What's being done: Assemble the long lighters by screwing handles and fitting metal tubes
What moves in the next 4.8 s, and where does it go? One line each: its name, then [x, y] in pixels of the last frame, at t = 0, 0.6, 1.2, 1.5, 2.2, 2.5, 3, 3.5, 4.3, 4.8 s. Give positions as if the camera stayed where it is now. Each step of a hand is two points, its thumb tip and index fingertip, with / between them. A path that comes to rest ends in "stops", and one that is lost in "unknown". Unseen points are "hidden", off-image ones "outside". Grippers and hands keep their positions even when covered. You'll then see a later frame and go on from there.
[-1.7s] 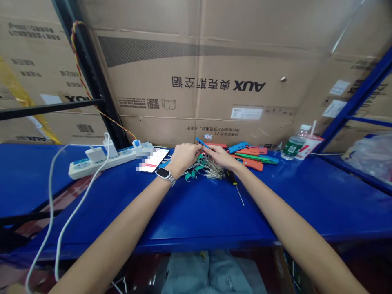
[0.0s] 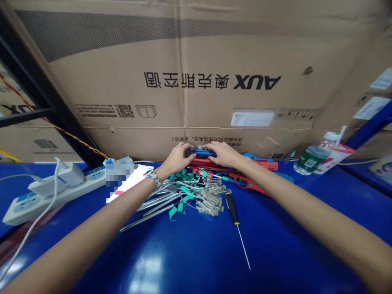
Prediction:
black and yellow screwdriver: [236, 222] [236, 222] [236, 222] [236, 222] [236, 222] [236, 222] [234, 221] [232, 221] [212, 204] [222, 212]
blue long lighter: hidden hidden [241, 182] [244, 182] [226, 181] [204, 221] [195, 233] [201, 243] stops
blue lighter handle half: [200, 154] [216, 160] [211, 162] [211, 162] [211, 162] [211, 162] [211, 162] [211, 162] hidden hidden
blue lighter handle half: [203, 151] [218, 157] [215, 158] [215, 158] [215, 158] [215, 158] [215, 158] [215, 158] hidden hidden
orange lighter handle half: [250, 184] [250, 181] [250, 178] [257, 172] [254, 177] stops
left hand: [196, 154]/[195, 150] [211, 163]/[211, 162] [229, 182]/[230, 174] [229, 180]/[231, 175] [219, 181]/[221, 176] [195, 223]/[196, 216] [197, 246]/[195, 225] [196, 252]/[195, 231] [214, 247]/[211, 233] [213, 245]/[209, 232]
right hand: [210, 157]/[201, 148] [236, 171]/[231, 165] [253, 186]/[248, 174] [253, 178]/[248, 169] [240, 190]/[235, 184] [221, 225]/[215, 213] [206, 239]/[199, 224] [227, 215]/[237, 220] [204, 209]/[218, 201] [212, 219]/[217, 202]

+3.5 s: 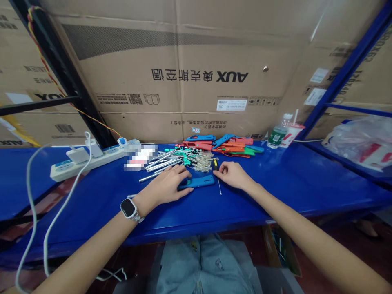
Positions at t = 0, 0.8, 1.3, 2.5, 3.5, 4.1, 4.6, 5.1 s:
black and yellow screwdriver: [217, 174] [202, 154] [208, 157] [205, 158] [202, 151] stops
blue long lighter: [196, 182] [194, 180] [194, 179] [191, 176] [188, 178] stops
left hand: [193, 188]/[192, 179] [204, 184]/[203, 179] [204, 183]/[201, 178] [200, 180]/[200, 174] [212, 145]/[204, 139] [210, 146]/[209, 141] [209, 143]/[208, 142] [209, 144]/[204, 140]
right hand: [214, 171]/[221, 174] [197, 156]/[206, 154] [202, 160]/[205, 154] [196, 160]/[203, 156] [195, 155]/[200, 152] [196, 157]/[198, 160] [196, 157]/[198, 158] [195, 156]/[199, 156]

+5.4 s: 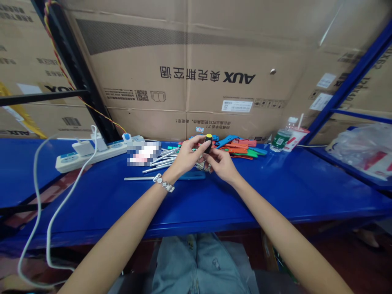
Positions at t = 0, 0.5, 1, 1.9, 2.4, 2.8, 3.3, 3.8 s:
black and yellow screwdriver: [206, 150] [207, 149] [207, 149] [208, 149] [207, 149] [208, 149] [206, 149] [219, 154]
left hand: [213, 142]/[211, 142] [215, 144]/[208, 140] [214, 146]/[210, 139] [212, 144]/[209, 140] [214, 145]/[206, 141] [214, 146]/[207, 142] [215, 146]/[203, 140] [203, 171]/[202, 171]
right hand: [200, 155]/[201, 155] [200, 155]/[203, 154] [201, 154]/[203, 155] [200, 155]/[202, 156] [200, 155]/[204, 153] [201, 154]/[204, 153] [200, 154]/[205, 154] [213, 151]/[219, 157]

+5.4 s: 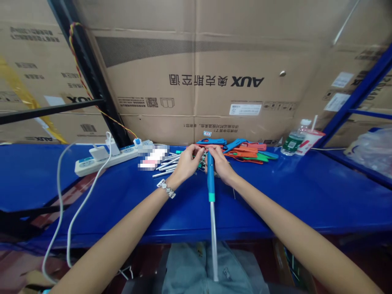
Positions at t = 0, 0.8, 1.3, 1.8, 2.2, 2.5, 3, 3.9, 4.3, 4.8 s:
blue long lighter: [211, 180] [214, 181] [216, 158] [214, 176] [214, 176] [212, 177] [216, 173] [218, 163] [211, 161] [208, 155]
left hand: [205, 149]/[203, 154] [202, 154]/[197, 166] [208, 167]/[205, 157] [202, 147]/[199, 157] [195, 144]/[194, 153] [197, 142]/[198, 151] [203, 149]/[203, 154] [191, 144]/[192, 143] [205, 147]/[200, 152] [198, 145]/[196, 147]
right hand: [208, 146]/[207, 150] [206, 151]/[205, 153] [231, 144]/[231, 147] [199, 158]/[202, 167] [196, 159]/[198, 166] [196, 158]/[199, 164] [200, 151]/[202, 161] [203, 152]/[199, 153] [197, 153]/[191, 150] [199, 151]/[199, 152]

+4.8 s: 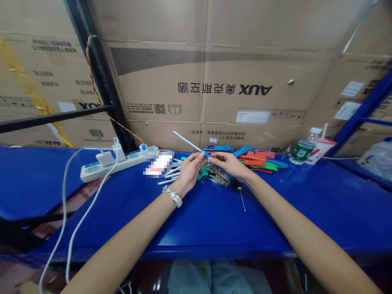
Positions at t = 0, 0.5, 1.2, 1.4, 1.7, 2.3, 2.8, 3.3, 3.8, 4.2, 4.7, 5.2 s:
blue long lighter: [217, 163] [213, 157] [214, 162] [212, 161] [210, 160] [210, 159] [209, 155] [218, 147] [209, 144] [221, 148] [223, 145] [222, 144]
left hand: [207, 152]/[203, 154] [202, 150]/[200, 153] [200, 148]/[197, 151] [195, 147]/[193, 150] [193, 146]/[191, 149] [194, 146]/[192, 148] [198, 147]/[194, 149] [209, 142]/[207, 143] [204, 148]/[204, 144] [214, 156]/[214, 151] [214, 152]/[217, 149] [214, 150]/[216, 150]
right hand: [207, 159]/[206, 160] [205, 154]/[205, 157] [205, 147]/[205, 153] [206, 152]/[201, 149] [204, 151]/[200, 146] [200, 153]/[199, 145] [206, 149]/[204, 145] [219, 156]/[211, 144] [216, 147]/[209, 138] [230, 151]/[228, 152] [228, 160]/[228, 159] [229, 159]/[229, 156]

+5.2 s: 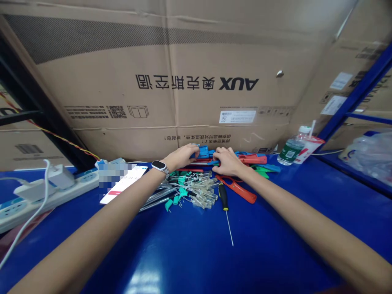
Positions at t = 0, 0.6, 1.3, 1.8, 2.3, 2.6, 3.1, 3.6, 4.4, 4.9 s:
black and yellow screwdriver: [225, 209] [225, 209] [225, 209] [226, 209] [226, 208] [212, 189] [225, 195] [216, 203] [212, 205] [207, 201]
blue long lighter: [205, 152] [209, 155] [195, 174] stops
red long lighter: [199, 163] [208, 164] [200, 189] [193, 242] [201, 239] [195, 243] [198, 238] [196, 236] [191, 231] [184, 239]
left hand: [195, 159]/[197, 160] [193, 156]/[196, 157] [150, 174]/[154, 174] [195, 230]/[198, 219] [214, 230]/[213, 218] [211, 234]/[208, 220] [214, 233]/[203, 222] [212, 233]/[199, 224] [208, 232]/[201, 221] [205, 212]/[201, 194]
right hand: [214, 168]/[214, 164] [217, 162]/[210, 156] [210, 185]/[203, 175] [208, 220]/[199, 203] [219, 200]/[228, 206] [206, 192]/[214, 187] [215, 190]/[218, 186] [203, 205]/[210, 196] [197, 206]/[206, 197] [201, 206]/[197, 203]

